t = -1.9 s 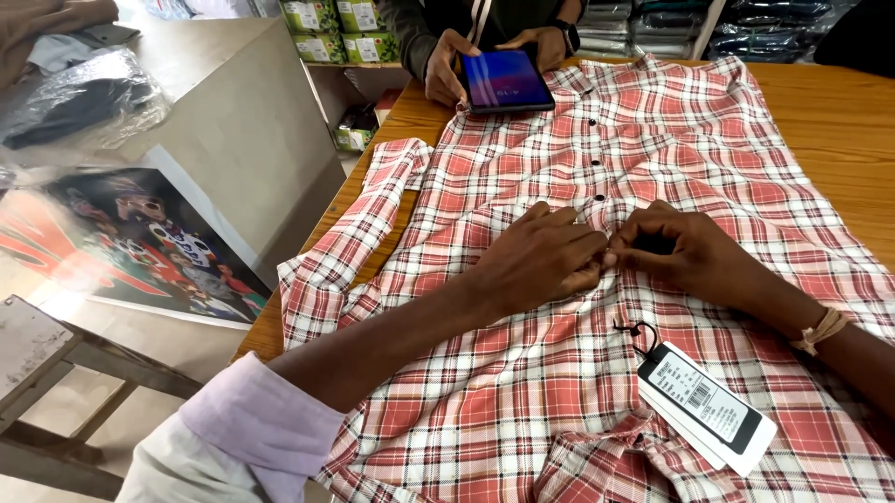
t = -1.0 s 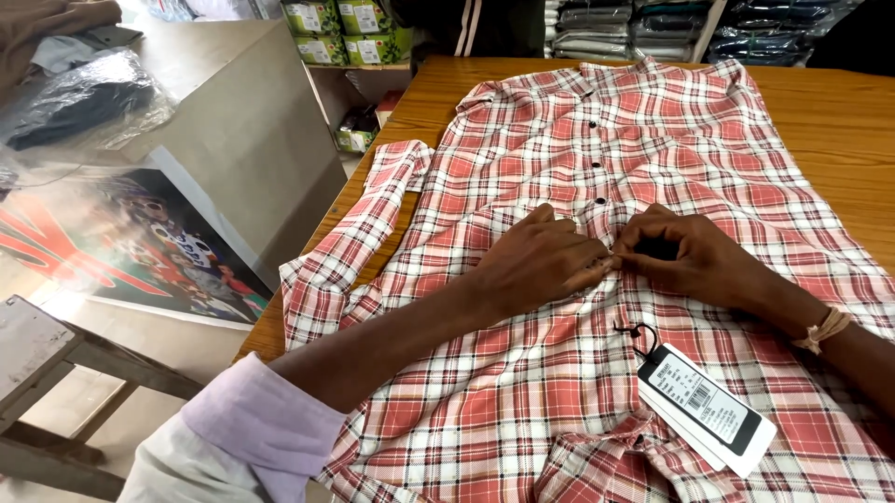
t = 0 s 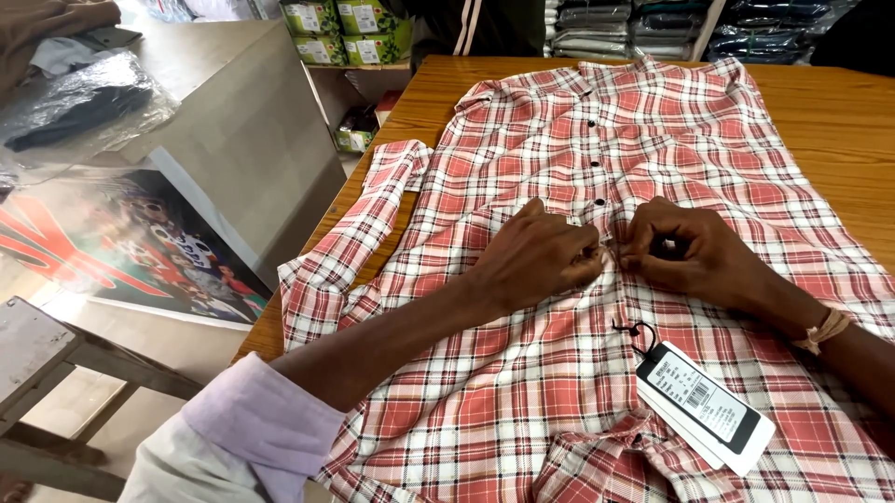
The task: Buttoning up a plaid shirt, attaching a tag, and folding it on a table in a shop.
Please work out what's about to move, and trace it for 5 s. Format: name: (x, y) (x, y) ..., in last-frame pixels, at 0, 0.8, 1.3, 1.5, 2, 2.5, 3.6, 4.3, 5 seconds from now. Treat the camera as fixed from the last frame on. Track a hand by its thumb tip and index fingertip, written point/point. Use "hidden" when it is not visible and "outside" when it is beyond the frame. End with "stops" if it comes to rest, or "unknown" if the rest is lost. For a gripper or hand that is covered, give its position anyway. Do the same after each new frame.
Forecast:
paper hang tags on black string: (703, 405) (703, 405) (703, 405) (703, 405) (703, 405) (703, 405) (705, 432) (677, 430) (677, 430)
left hand: (602, 267)/(582, 259) (605, 270)/(596, 250) (611, 275)/(595, 260) (610, 275)/(595, 261) (607, 275)/(601, 255) (600, 275)/(595, 260) (531, 432)/(619, 418) (601, 340)/(614, 307) (617, 346)/(618, 330)
right hand: (630, 266)/(637, 262) (624, 254)/(617, 255) (628, 246)/(625, 249) (626, 250)/(624, 254) (630, 251)/(624, 254) (621, 272)/(623, 255) (621, 258)/(630, 249) (642, 339)/(624, 304) (645, 367)/(637, 346)

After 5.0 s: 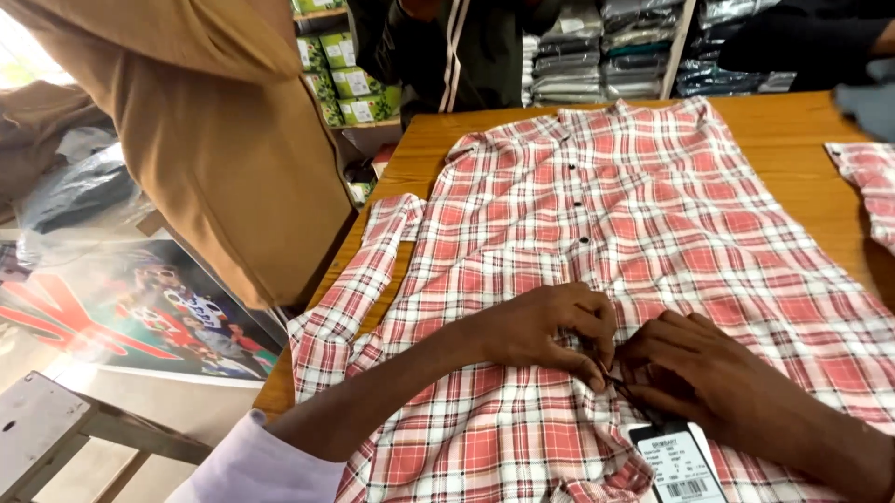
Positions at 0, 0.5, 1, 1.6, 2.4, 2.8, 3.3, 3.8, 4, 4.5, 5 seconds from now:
red and white plaid shirt: (592, 275) (590, 274) (589, 273) (587, 275) (582, 268) (597, 268) (572, 271) (468, 340) (597, 273) (584, 272) (585, 269)
left hand: (600, 384)/(602, 367) (594, 390)/(603, 376) (594, 381)/(600, 369) (596, 377)/(598, 371) (595, 380)/(596, 367) (522, 231)/(509, 213) (447, 143)/(429, 162) unknown
right hand: (635, 401)/(626, 380) (643, 401)/(625, 384) (643, 394)/(630, 381) (641, 398)/(633, 381) (645, 394)/(631, 371) (639, 391)/(630, 365) (592, 366)/(586, 335) (597, 374)/(595, 348) (611, 373)/(606, 360) (612, 351)/(610, 334) (645, 371)/(640, 352)

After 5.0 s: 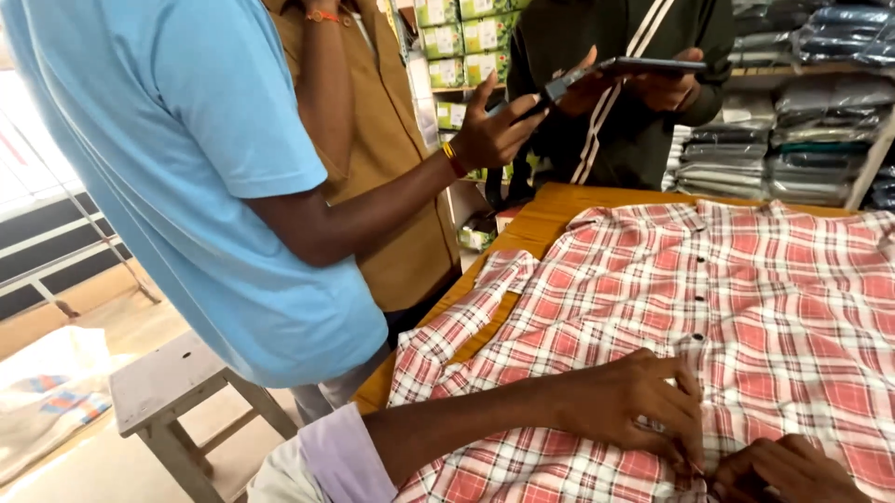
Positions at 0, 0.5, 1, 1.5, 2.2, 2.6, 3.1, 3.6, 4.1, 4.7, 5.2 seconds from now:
red and white plaid shirt: (702, 370) (698, 370) (703, 365) (704, 372) (706, 370) (704, 372) (707, 372) (706, 372) (709, 375) (717, 384) (736, 394)
left hand: (681, 467)/(701, 464) (678, 478)/(698, 468) (689, 480)/(698, 461) (685, 481)/(696, 464) (693, 488)/(698, 461) (686, 490)/(712, 481) (694, 493)/(715, 481) (691, 492)/(704, 466) (695, 488)/(705, 473) (698, 478)/(704, 470) (710, 499)/(695, 480)
right hand: outside/(761, 491) outside/(713, 481) outside/(725, 482) outside/(723, 489) outside/(725, 489) outside/(749, 491) (751, 497)/(757, 492) outside outside outside outside

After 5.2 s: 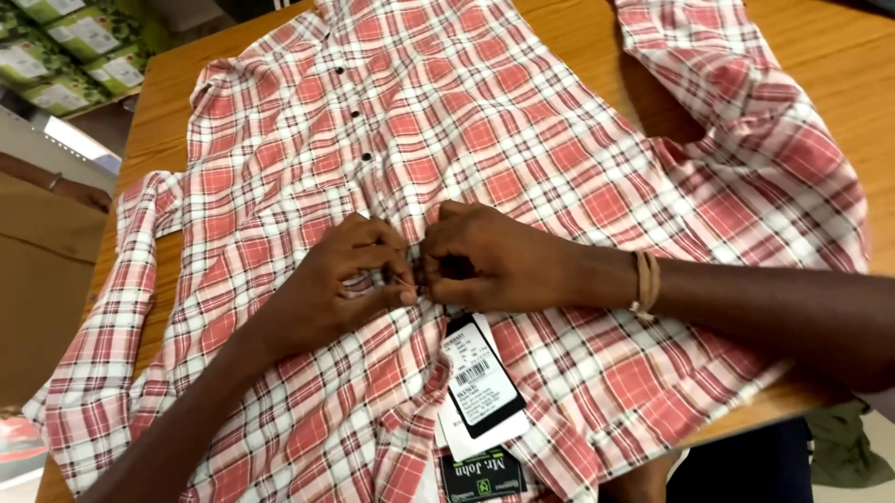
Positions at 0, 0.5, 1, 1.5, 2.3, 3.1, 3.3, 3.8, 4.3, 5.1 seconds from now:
red and white plaid shirt: (385, 196) (383, 204) (384, 201) (374, 199) (372, 196) (371, 183) (366, 181) (334, 176) (338, 175) (356, 198)
paper hang tags on black string: (480, 380) (480, 380) (480, 380) (478, 371) (489, 348) (486, 280) (485, 264) (484, 225) (468, 240) (468, 240)
left hand: (412, 304)/(404, 292) (417, 290)/(403, 288) (405, 315)/(419, 299) (410, 303)/(409, 277) (413, 303)/(396, 286) (416, 316)/(396, 281) (413, 301)/(394, 277) (397, 288)/(404, 280) (381, 415)/(399, 364) (408, 399)/(427, 371)
right hand: (432, 296)/(447, 287) (435, 306)/(450, 293) (448, 303)/(460, 297) (445, 280)/(453, 280) (473, 275)/(494, 276) (487, 341)/(474, 321) (483, 363)/(468, 344) (494, 185)/(492, 179) (480, 340)/(477, 312) (480, 406)/(476, 383)

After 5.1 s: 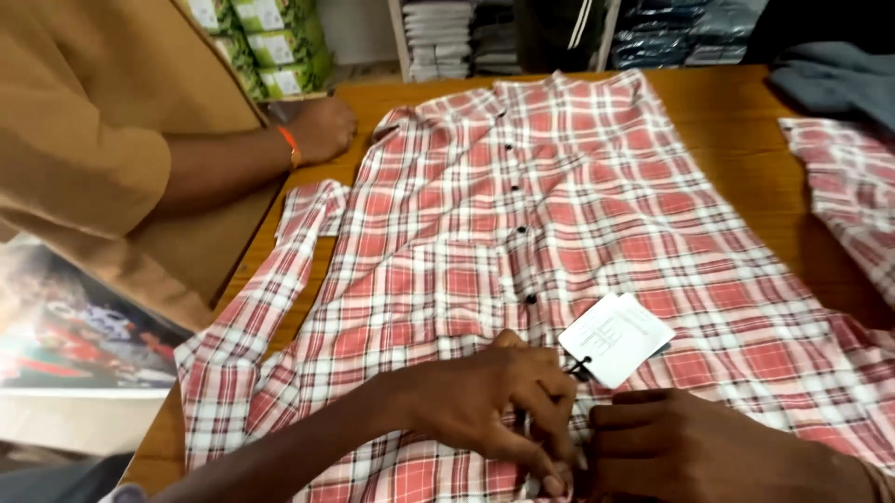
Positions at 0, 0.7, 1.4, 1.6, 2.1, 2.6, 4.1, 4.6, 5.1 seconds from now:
left hand: (550, 485)/(557, 459) (538, 488)/(539, 462) (521, 494)/(527, 456) (525, 488)/(527, 458) (533, 476)/(524, 456) (528, 478)/(520, 456) outside/(554, 485) outside/(553, 490) (543, 501)/(545, 466)
right hand: outside/(602, 490) (593, 496)/(593, 480) (591, 470)/(587, 458) (590, 474)/(598, 463) (585, 447)/(576, 437) (578, 436)/(565, 423) (609, 485)/(598, 446) (646, 480)/(615, 451) (659, 454)/(635, 452)

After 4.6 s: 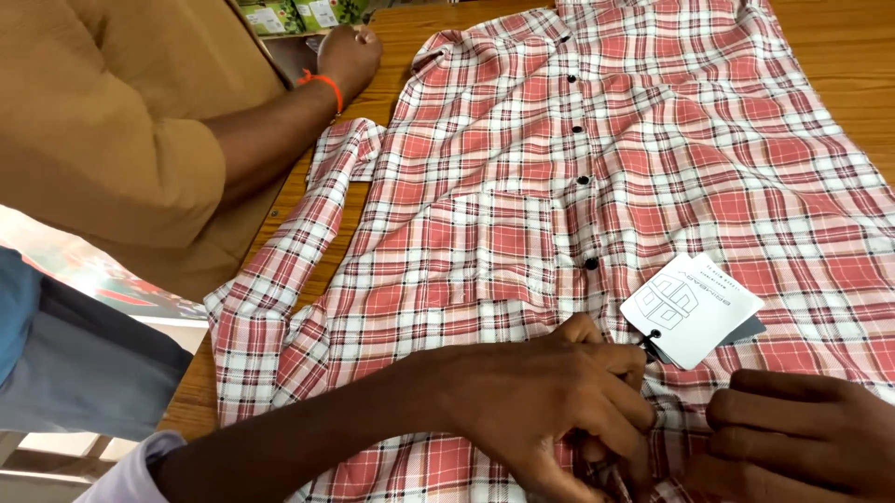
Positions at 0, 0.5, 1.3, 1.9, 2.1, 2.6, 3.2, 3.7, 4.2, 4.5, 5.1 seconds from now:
left hand: outside/(614, 494) outside/(604, 465) (595, 472)/(620, 465) (607, 492)/(608, 455) (609, 492)/(612, 455) (604, 486)/(652, 467) (602, 488)/(622, 459) (571, 473)/(618, 467) (585, 475)/(626, 463) outside/(638, 449) outside/(605, 473)
right hand: (723, 490)/(687, 454) (729, 452)/(701, 447) (711, 493)/(677, 476) outside/(696, 483) outside/(697, 494) outside/(700, 492) outside/(658, 499) outside outside/(637, 470) outside/(653, 469) outside/(659, 476)

